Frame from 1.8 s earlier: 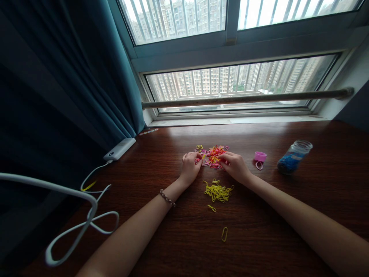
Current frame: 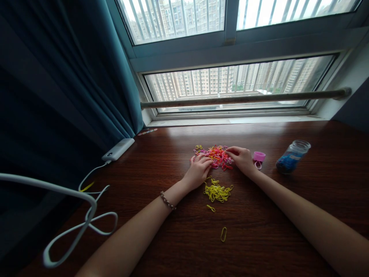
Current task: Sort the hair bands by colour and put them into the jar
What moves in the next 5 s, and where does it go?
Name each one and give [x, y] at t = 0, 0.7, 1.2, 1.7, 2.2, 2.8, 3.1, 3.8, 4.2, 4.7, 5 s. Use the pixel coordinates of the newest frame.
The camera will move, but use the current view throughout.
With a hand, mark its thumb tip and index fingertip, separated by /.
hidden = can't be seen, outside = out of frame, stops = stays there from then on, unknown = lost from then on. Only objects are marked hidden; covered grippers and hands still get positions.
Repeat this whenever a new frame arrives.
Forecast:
yellow hair band: hidden hidden hidden hidden [206, 157] [207, 158] [210, 177] hidden hidden hidden hidden
yellow hair band: hidden hidden hidden hidden hidden hidden hidden hidden hidden [202, 158] [212, 168]
left hand: [211, 167]/[216, 164] [208, 165]/[213, 163] [206, 162]/[211, 159] [204, 159]/[205, 156] [205, 159]/[206, 157] [207, 161]/[209, 159] [219, 178]/[220, 177] [207, 165]/[208, 161] [205, 163]/[206, 162] [202, 157]/[202, 156] [211, 169]/[211, 170]
right hand: [227, 152]/[225, 152] [229, 153]/[223, 153] [229, 151]/[224, 151] [227, 151]/[228, 151] [229, 149]/[226, 151] [229, 149]/[230, 146] [229, 148]/[229, 146] [216, 163]/[214, 164] [218, 162]/[211, 161] [218, 162]/[210, 159] [217, 164]/[209, 159]

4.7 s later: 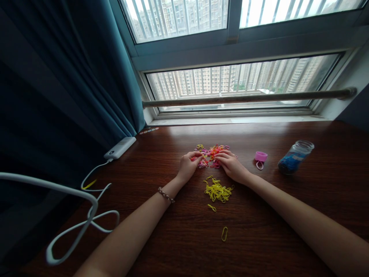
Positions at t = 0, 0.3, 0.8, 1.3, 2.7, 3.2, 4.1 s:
yellow hair band: [203, 158] [213, 167] hidden hidden hidden hidden hidden
left hand: [203, 157]/[203, 155] [212, 169]/[213, 169] [211, 166]/[212, 169] [203, 162]/[206, 161] [208, 164]/[210, 165] [212, 169]/[213, 174] [199, 155]/[202, 152]
right hand: [219, 162]/[212, 158] [218, 163]/[211, 158] [224, 155]/[223, 153] [227, 151]/[228, 152] [215, 166]/[211, 164] [219, 160]/[214, 160] [229, 148]/[225, 156]

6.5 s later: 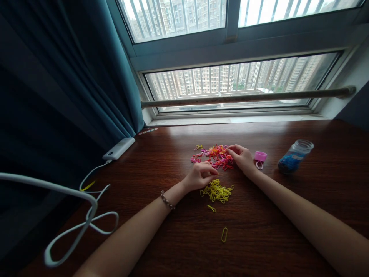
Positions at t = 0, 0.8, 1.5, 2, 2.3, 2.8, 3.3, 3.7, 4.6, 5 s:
yellow hair band: hidden [212, 160] [216, 175] [217, 176] [217, 176] [217, 176] [217, 176] [217, 176] hidden hidden
yellow hair band: hidden hidden hidden hidden hidden hidden [219, 159] [218, 159] [213, 183] hidden
left hand: [218, 177]/[219, 177] [211, 163]/[211, 164] [217, 175]/[215, 181] [215, 169]/[214, 175] [214, 168]/[212, 174] [213, 167]/[212, 172] [213, 166]/[213, 171] [213, 166]/[212, 172] [191, 152]/[193, 149] [197, 149]/[202, 147]
right hand: [227, 150]/[226, 150] [220, 158]/[218, 158] [221, 162]/[217, 160] [223, 158]/[220, 158] [221, 161]/[220, 163] [224, 156]/[223, 156] [222, 160]/[217, 159] [224, 160]/[217, 160] [218, 183]/[215, 184] [228, 150]/[225, 150]

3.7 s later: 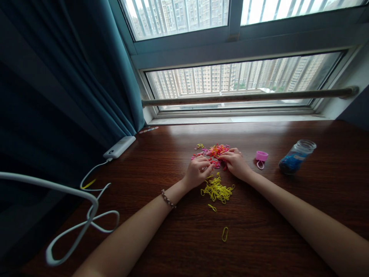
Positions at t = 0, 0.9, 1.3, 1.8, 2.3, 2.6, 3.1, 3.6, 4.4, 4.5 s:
yellow hair band: [219, 158] [214, 182] hidden hidden hidden hidden hidden hidden hidden hidden
yellow hair band: [199, 145] [199, 145] [199, 145] [198, 144] [199, 144] [199, 143] [223, 178] hidden hidden hidden
left hand: [214, 166]/[213, 171] [192, 151]/[194, 148] [198, 148]/[203, 146] [197, 145]/[198, 144] [198, 143]/[198, 144] [200, 143]/[200, 145] [225, 177]/[224, 179] [192, 143]/[193, 142] [196, 147]/[197, 146] [195, 147]/[196, 146]
right hand: [225, 160]/[218, 159] [219, 182]/[216, 183] [230, 149]/[226, 150] [228, 154]/[223, 152] [229, 151]/[224, 146] [228, 153]/[224, 153] [233, 147]/[229, 146] [231, 150]/[226, 148] [234, 145]/[230, 145] [235, 145]/[230, 145]

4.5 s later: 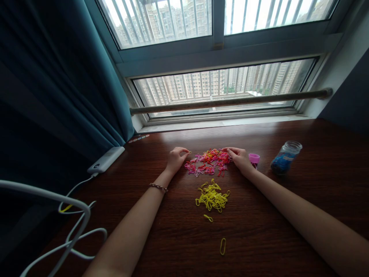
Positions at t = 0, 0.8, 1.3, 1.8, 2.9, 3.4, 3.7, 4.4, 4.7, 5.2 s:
yellow hair band: [189, 155] [188, 153] [187, 151] [187, 152] [220, 184] [232, 186] stops
yellow hair band: hidden hidden [218, 148] [210, 181] hidden hidden hidden hidden hidden hidden
left hand: [188, 154]/[189, 153] [185, 153]/[188, 152] [186, 151]/[189, 152] [186, 151]/[188, 150] [216, 180]/[223, 181] [203, 161]/[208, 158] [199, 159]/[201, 159] [196, 157]/[201, 154] [197, 157]/[201, 155] [194, 154]/[194, 153]
right hand: [227, 150]/[223, 149] [224, 155]/[218, 154] [226, 150]/[219, 148] [215, 171]/[212, 178] [227, 151]/[224, 148] [224, 160]/[224, 160] [223, 156]/[222, 153] [223, 153]/[223, 148] [223, 153]/[223, 149] [221, 154]/[220, 152]

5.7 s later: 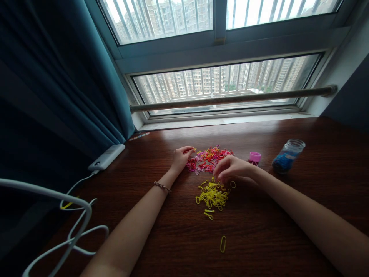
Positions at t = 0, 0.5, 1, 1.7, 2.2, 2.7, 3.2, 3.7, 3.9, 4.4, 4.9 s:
yellow hair band: [195, 149] [211, 165] hidden hidden hidden hidden hidden hidden hidden hidden hidden
left hand: [194, 150]/[195, 149] [210, 169]/[211, 168] [199, 152]/[200, 153] [195, 155]/[200, 154] [196, 156]/[201, 155] [195, 156]/[195, 157] [194, 155]/[195, 154] [199, 156]/[202, 153] [197, 154]/[200, 151] [211, 169]/[213, 169] [211, 164]/[210, 164]
right hand: [217, 173]/[214, 172] [223, 160]/[224, 160] [223, 152]/[223, 150] [227, 147]/[225, 150] [230, 149]/[227, 151] [226, 155]/[224, 152] [227, 148]/[225, 148] [218, 163]/[217, 164] [216, 165]/[215, 169] [213, 166]/[208, 156] [218, 156]/[212, 152]

